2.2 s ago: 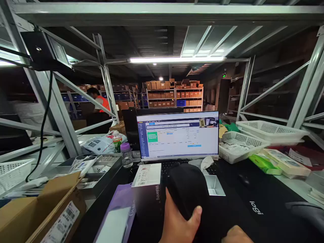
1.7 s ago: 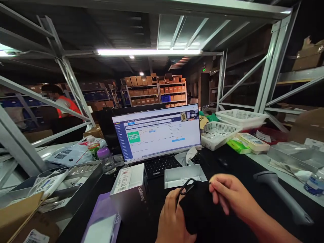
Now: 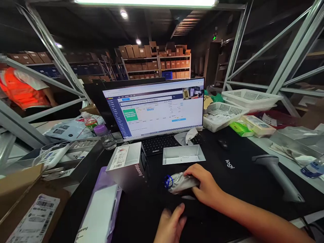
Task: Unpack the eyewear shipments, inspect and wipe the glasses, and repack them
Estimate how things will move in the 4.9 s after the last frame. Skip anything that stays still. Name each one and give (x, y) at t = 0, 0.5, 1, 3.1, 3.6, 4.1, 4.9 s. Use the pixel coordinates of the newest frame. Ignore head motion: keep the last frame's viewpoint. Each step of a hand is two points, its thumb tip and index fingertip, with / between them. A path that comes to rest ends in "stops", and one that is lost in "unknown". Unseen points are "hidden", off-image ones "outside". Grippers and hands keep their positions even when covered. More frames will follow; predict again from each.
grey pouch with blue drawstring: (182, 183) (195, 181) (193, 181) hidden (172, 176) (179, 174) (182, 179)
left hand: (184, 200)/(178, 195) (183, 206)/(172, 215) unknown
right hand: (198, 187)/(184, 177) (195, 171)/(188, 167) (190, 165)/(188, 169) unknown

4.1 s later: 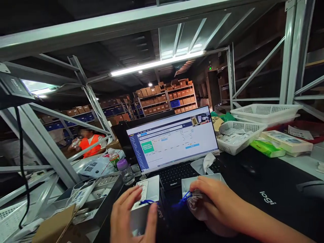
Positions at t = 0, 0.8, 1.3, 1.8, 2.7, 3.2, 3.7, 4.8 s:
grey pouch with blue drawstring: (204, 211) (208, 219) (214, 224) (220, 230) (219, 227) (217, 228) (205, 231) (197, 223)
right hand: (205, 201)/(190, 193) (204, 222)/(186, 208) (195, 208)/(199, 213) (210, 239)/(215, 210) (216, 158)/(213, 162) (220, 163)/(217, 158) (206, 229)/(191, 222) outside/(208, 225)

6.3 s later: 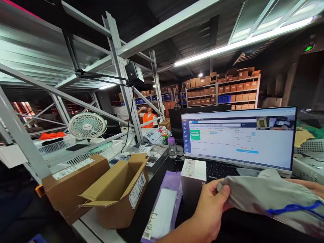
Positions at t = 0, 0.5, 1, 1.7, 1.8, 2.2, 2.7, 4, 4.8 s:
grey pouch with blue drawstring: (271, 199) (270, 200) (202, 225) (233, 221) (233, 221) (233, 221) hidden hidden hidden
red mirrored sunglasses: hidden hidden (278, 182) (246, 185) (248, 181) (253, 164) (272, 195) (245, 192) (241, 179)
light grey cleaning cloth: (286, 175) (286, 175) (286, 175) (286, 175) (286, 175) (286, 175) (286, 175) (266, 180) (268, 199)
left hand: (233, 185)/(238, 185) (211, 184)/(213, 183) (178, 233)/(187, 232) (231, 195)/(222, 178) (236, 189)/(231, 181) (236, 176)/(233, 186) (241, 206)/(229, 168) (235, 191)/(237, 184) (229, 184)/(229, 172)

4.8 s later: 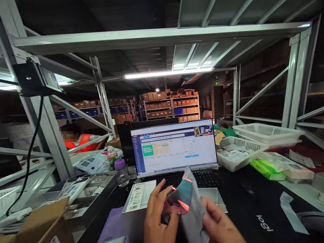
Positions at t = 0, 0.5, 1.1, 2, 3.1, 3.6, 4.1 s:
red mirrored sunglasses: (180, 194) (191, 194) (192, 194) (185, 201) (185, 205) (196, 227) (186, 218)
light grey cleaning cloth: (195, 209) (198, 209) (203, 202) (193, 210) (204, 209) (216, 206) (196, 242)
left hand: (172, 204)/(172, 190) (189, 218)/(189, 197) (187, 219)/(188, 199) (181, 216)/(180, 195) (176, 207)/(175, 192) (177, 218)/(189, 203) (188, 223)/(197, 222)
right hand: (204, 220)/(191, 214) (190, 210)/(195, 211) (197, 198)/(208, 207) (187, 221)/(211, 233) (205, 204)/(214, 211) (225, 214)/(244, 226) (198, 228)/(214, 231)

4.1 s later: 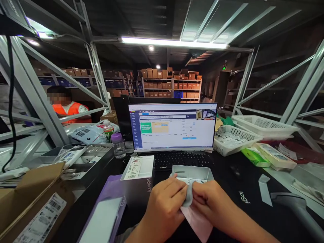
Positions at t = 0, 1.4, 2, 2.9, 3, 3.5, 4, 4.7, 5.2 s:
red mirrored sunglasses: (182, 190) (192, 201) (190, 204) (192, 194) (189, 181) (184, 171) (196, 184) (192, 172) (193, 173)
light grey cleaning cloth: (193, 211) (202, 206) (205, 214) (200, 215) (206, 199) (193, 186) (214, 197) (201, 181) (202, 181)
left hand: (184, 194)/(194, 194) (180, 190)/(191, 187) (182, 192)/(191, 188) (188, 198)/(197, 189) (178, 190)/(185, 174) (181, 199)/(178, 176) (178, 195)/(192, 189) (182, 192)/(190, 187) (187, 190)/(194, 188)
right hand: (192, 199)/(208, 202) (206, 208)/(224, 198) (210, 216)/(226, 215) (197, 204)/(217, 208) (204, 190)/(224, 195) (192, 194)/(209, 206) (211, 174)/(225, 180) (207, 168)/(211, 176) (210, 164)/(211, 175)

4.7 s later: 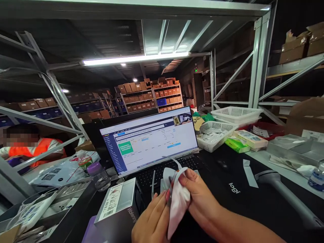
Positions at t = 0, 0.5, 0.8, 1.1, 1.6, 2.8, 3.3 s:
red mirrored sunglasses: (170, 188) (169, 188) (161, 195) (168, 191) (170, 200) (176, 211) (175, 209)
light grey cleaning cloth: (177, 196) (178, 195) (165, 203) (179, 202) (183, 201) (197, 242) (184, 231)
left hand: (164, 213)/(171, 204) (165, 210)/(173, 206) (163, 211)/(164, 206) (167, 220)/(172, 206) (164, 224)/(171, 213) (180, 229)/(181, 230) (174, 229)/(179, 227)
right hand: (178, 180)/(189, 185) (181, 175)/(189, 183) (162, 210)/(183, 219) (181, 180)/(196, 191) (180, 181)/(196, 190) (181, 232)/(199, 217) (185, 225)/(198, 220)

